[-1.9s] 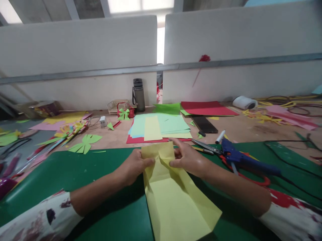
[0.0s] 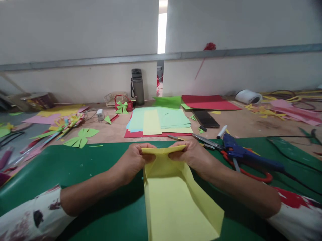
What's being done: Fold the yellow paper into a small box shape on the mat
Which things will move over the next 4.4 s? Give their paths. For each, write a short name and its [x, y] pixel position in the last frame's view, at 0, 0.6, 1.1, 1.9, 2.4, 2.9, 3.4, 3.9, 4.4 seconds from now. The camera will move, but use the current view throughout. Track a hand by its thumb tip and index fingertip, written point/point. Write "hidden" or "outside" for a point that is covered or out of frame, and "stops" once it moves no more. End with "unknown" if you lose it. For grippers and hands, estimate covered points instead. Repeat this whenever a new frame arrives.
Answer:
creased yellow paper sheet: [175, 198] [170, 199] [164, 199] [163, 206] [166, 206] [169, 207] [166, 208] [160, 213] [162, 213]
left hand: [159, 158]/[158, 156] [161, 162]/[160, 159] [161, 163]/[161, 161] [164, 169]/[166, 166] [154, 167]/[163, 171] [149, 167]/[154, 167] [144, 169]/[154, 172] [144, 170]/[154, 176] [147, 169]/[152, 175]
right hand: [169, 157]/[168, 156] [173, 165]/[167, 161] [171, 157]/[170, 164] [167, 165]/[170, 168] [168, 163]/[166, 167] [170, 164]/[166, 164] [169, 167]/[166, 171] [161, 170]/[163, 171] [161, 174]/[159, 174]

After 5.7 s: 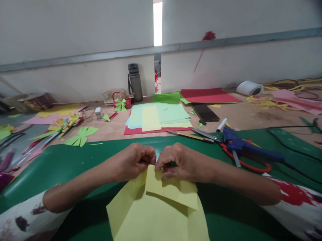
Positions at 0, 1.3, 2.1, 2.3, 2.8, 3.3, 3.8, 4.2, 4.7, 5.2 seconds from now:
creased yellow paper sheet: [158, 208] [163, 206] [163, 205] [168, 205] [168, 207] [169, 206] [170, 209] [170, 206] [166, 209] [164, 201]
left hand: [146, 167]/[154, 170] [145, 166]/[152, 171] [147, 168]/[160, 171] [151, 172]/[159, 181] [153, 168]/[157, 176] [151, 165]/[155, 170] [157, 165]/[161, 170] [153, 162]/[158, 166] [160, 167]/[162, 169] [166, 158]/[176, 144]
right hand: [163, 178]/[156, 175] [165, 168]/[164, 171] [169, 166]/[170, 172] [170, 165]/[171, 171] [168, 168]/[171, 172] [172, 167]/[173, 172] [169, 166]/[172, 172] [172, 165]/[174, 171] [167, 161]/[166, 167] [173, 158]/[171, 165]

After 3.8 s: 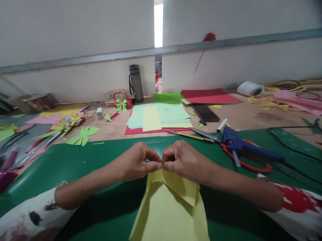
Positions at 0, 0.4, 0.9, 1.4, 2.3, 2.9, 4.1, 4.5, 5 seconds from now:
creased yellow paper sheet: [170, 206] [170, 204] [167, 207] [164, 199] [169, 178] [169, 179] [168, 181] [168, 181] [177, 195]
left hand: [158, 163]/[161, 169] [153, 161]/[158, 165] [160, 166]/[162, 168] [166, 156]/[176, 143] [168, 151]/[166, 154] [161, 152]/[159, 158] [155, 153]/[159, 157] [157, 149]/[156, 155] [163, 158]/[155, 163]
right hand: [170, 165]/[172, 170] [172, 163]/[174, 169] [167, 160]/[167, 166] [173, 157]/[171, 164] [179, 152]/[177, 157] [180, 154]/[177, 157] [176, 150]/[173, 156] [181, 151]/[178, 156] [171, 155]/[178, 162]

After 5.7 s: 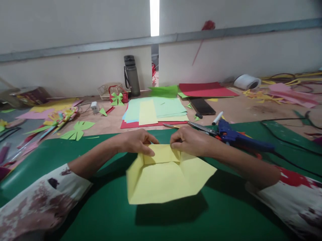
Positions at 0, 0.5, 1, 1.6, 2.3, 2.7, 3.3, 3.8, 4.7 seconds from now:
creased yellow paper sheet: [166, 175] [172, 176] [181, 180] [185, 180] [180, 182] [189, 173] [181, 188] [178, 187] [176, 182]
left hand: [154, 155]/[160, 150] [149, 152]/[163, 139] [155, 154]/[164, 144] [153, 150]/[162, 142] [160, 147]/[164, 142] [162, 152]/[169, 138] [166, 154]/[170, 136] [165, 150]/[162, 153] [165, 147]/[164, 150]
right hand: [176, 145]/[175, 152] [178, 140]/[186, 146] [179, 141]/[184, 146] [182, 156]/[171, 143] [179, 153]/[176, 153] [176, 142]/[180, 147] [175, 138]/[181, 143] [172, 136]/[182, 142] [171, 138]/[178, 145]

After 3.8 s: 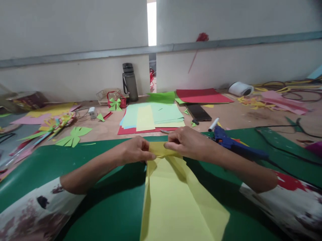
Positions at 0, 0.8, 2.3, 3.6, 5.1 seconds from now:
creased yellow paper sheet: [174, 197] [172, 192] [168, 185] [170, 185] [167, 189]
left hand: [160, 158]/[158, 160] [161, 155]/[160, 158] [156, 151]/[162, 150] unknown
right hand: [168, 143]/[178, 149] [166, 146]/[173, 153] [166, 149]/[166, 130] [172, 149]/[161, 150] [168, 156]/[162, 155]

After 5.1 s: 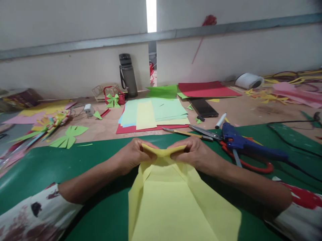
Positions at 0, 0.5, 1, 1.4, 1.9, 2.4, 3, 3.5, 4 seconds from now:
creased yellow paper sheet: [174, 199] [171, 197] [170, 198] [169, 205] [164, 196] [164, 198] [164, 199] [161, 209] [161, 217]
left hand: [156, 161]/[162, 157] [157, 158]/[157, 158] [152, 160]/[155, 165] [148, 161]/[158, 167] [156, 159]/[159, 153] [147, 156]/[157, 157] [152, 161]/[157, 165] [156, 164]/[157, 168] [158, 164]/[157, 170]
right hand: [173, 159]/[165, 158] [180, 157]/[165, 158] [188, 167]/[174, 170] [162, 158]/[166, 161] [163, 157]/[168, 161] [164, 157]/[170, 162] [166, 159]/[173, 164] [163, 164]/[170, 168] [163, 165]/[174, 168]

